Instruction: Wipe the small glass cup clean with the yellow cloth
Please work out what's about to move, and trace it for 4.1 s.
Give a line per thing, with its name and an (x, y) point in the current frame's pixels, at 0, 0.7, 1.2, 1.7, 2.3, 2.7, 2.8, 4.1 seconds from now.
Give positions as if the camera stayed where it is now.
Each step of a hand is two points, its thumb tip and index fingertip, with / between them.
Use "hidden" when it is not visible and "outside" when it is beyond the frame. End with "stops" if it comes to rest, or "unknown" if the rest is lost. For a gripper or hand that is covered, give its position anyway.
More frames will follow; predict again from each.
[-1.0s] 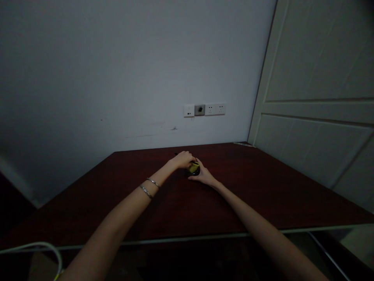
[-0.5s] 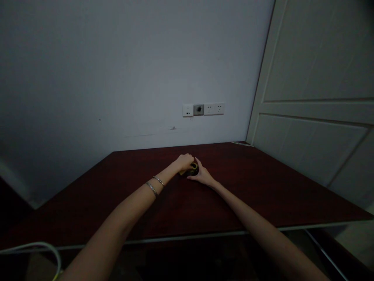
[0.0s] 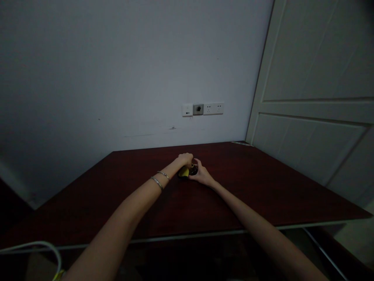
yellow cloth: (185, 171) (184, 153) (196, 148) (192, 165) (189, 168) (190, 168) (190, 168) (190, 165)
left hand: (190, 169)/(191, 162) (188, 150)/(185, 151) (190, 151)/(190, 145) (193, 180)/(184, 161) (194, 178)/(188, 167) stops
right hand: (188, 177)/(194, 158) (192, 167)/(197, 154) (196, 150)/(197, 147) (195, 166)/(192, 164) (190, 170)/(189, 170) (190, 169)/(190, 171) (191, 168)/(190, 170) (195, 168)/(188, 170)

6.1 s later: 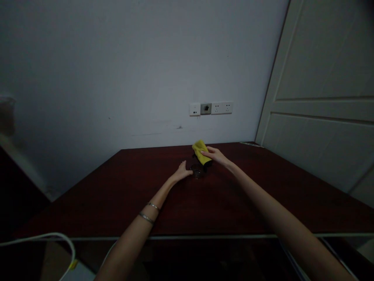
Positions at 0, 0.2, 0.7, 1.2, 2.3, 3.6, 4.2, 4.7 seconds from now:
yellow cloth: (202, 153) (199, 153) (189, 155) (198, 166) (192, 167) (202, 166) (198, 170) (200, 169)
left hand: (195, 171)/(190, 160) (186, 155)/(187, 151) (188, 153)/(191, 149) (195, 165)/(199, 164) (194, 166)/(195, 165) unknown
right hand: (201, 152)/(200, 151) (199, 153)/(198, 151) (203, 165)/(204, 151) (196, 177)/(201, 158) (195, 178)/(199, 161) (200, 163)/(198, 161) (192, 168)/(195, 168) (198, 164)/(198, 168)

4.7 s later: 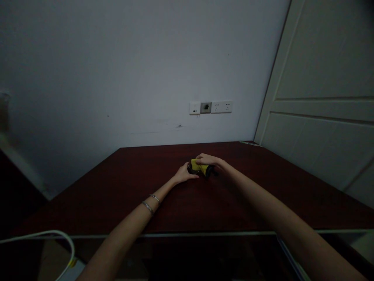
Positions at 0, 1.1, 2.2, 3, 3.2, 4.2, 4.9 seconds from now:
yellow cloth: (200, 167) (199, 163) (206, 163) (197, 151) (199, 160) (190, 168) (196, 153)
small glass cup: (192, 169) (193, 168) (195, 168) (195, 168) (196, 168) (200, 169) (200, 169)
left hand: (199, 177)/(192, 163) (198, 176)/(192, 163) (196, 177)/(190, 160) (193, 150)/(198, 149) (195, 158)/(200, 158) (191, 168)/(194, 167) (194, 146)/(194, 143)
right hand: (198, 162)/(198, 166) (205, 164)/(198, 163) (207, 160)/(204, 155) (198, 174)/(203, 153) unknown

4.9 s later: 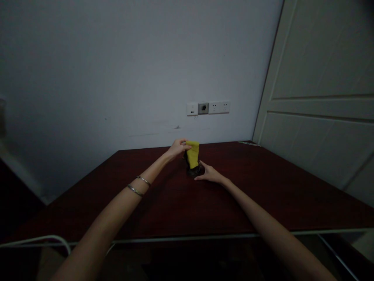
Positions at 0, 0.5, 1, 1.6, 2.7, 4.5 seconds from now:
yellow cloth: (193, 155) (199, 150) (198, 152) (194, 164) (193, 166) (196, 169)
left hand: (191, 148)/(191, 145) (194, 147)/(191, 142) (191, 171)/(189, 156) (197, 177)/(193, 165) stops
right hand: (197, 177)/(196, 161) (200, 155)/(200, 152) (204, 154)/(195, 147) (198, 163)/(192, 164) (197, 167)/(192, 165) (199, 171)/(192, 172)

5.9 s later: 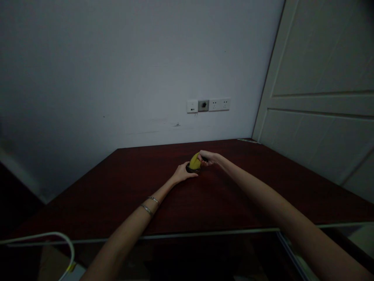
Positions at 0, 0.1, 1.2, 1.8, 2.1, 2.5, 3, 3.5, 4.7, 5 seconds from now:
yellow cloth: (196, 161) (196, 161) hidden (195, 167) (196, 162) (204, 152) (207, 153) (209, 153) (195, 153) (191, 157)
small glass cup: (192, 169) (192, 169) (191, 168) (192, 168) (192, 168) (194, 168) (194, 168) (195, 168) (183, 160) (187, 164)
left hand: (198, 176)/(193, 163) (198, 176)/(193, 164) (197, 176)/(194, 164) (197, 176)/(192, 165) (197, 176)/(192, 163) (197, 176)/(192, 163) (198, 177)/(187, 157) (200, 180)/(191, 158) (190, 166)/(187, 158) (194, 168)/(191, 161)

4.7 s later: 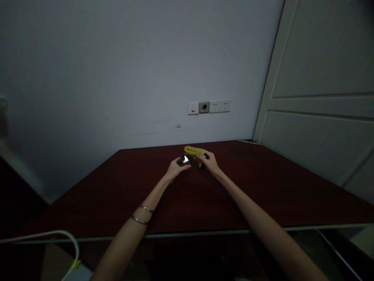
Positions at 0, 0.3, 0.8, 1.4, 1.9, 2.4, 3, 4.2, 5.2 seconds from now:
yellow cloth: (195, 154) (192, 157) (198, 161) (196, 160) (196, 161) (198, 164) (193, 160) (197, 164) (194, 160)
small glass cup: (184, 161) (188, 164) (192, 166) (191, 167) (192, 167) (193, 167) (188, 167) stops
left hand: (191, 166)/(187, 159) (195, 168)/(191, 162) (199, 173)/(192, 162) (198, 174)/(193, 161) (198, 175)/(192, 161) (199, 177)/(193, 160) (197, 173)/(193, 160) stops
right hand: (197, 155)/(195, 149) (194, 160)/(191, 155) (196, 156)/(193, 153) (192, 162)/(189, 157) (192, 160)/(189, 156) (195, 157)/(191, 154) (190, 165)/(187, 159) (196, 154)/(193, 152) (191, 163)/(187, 159)

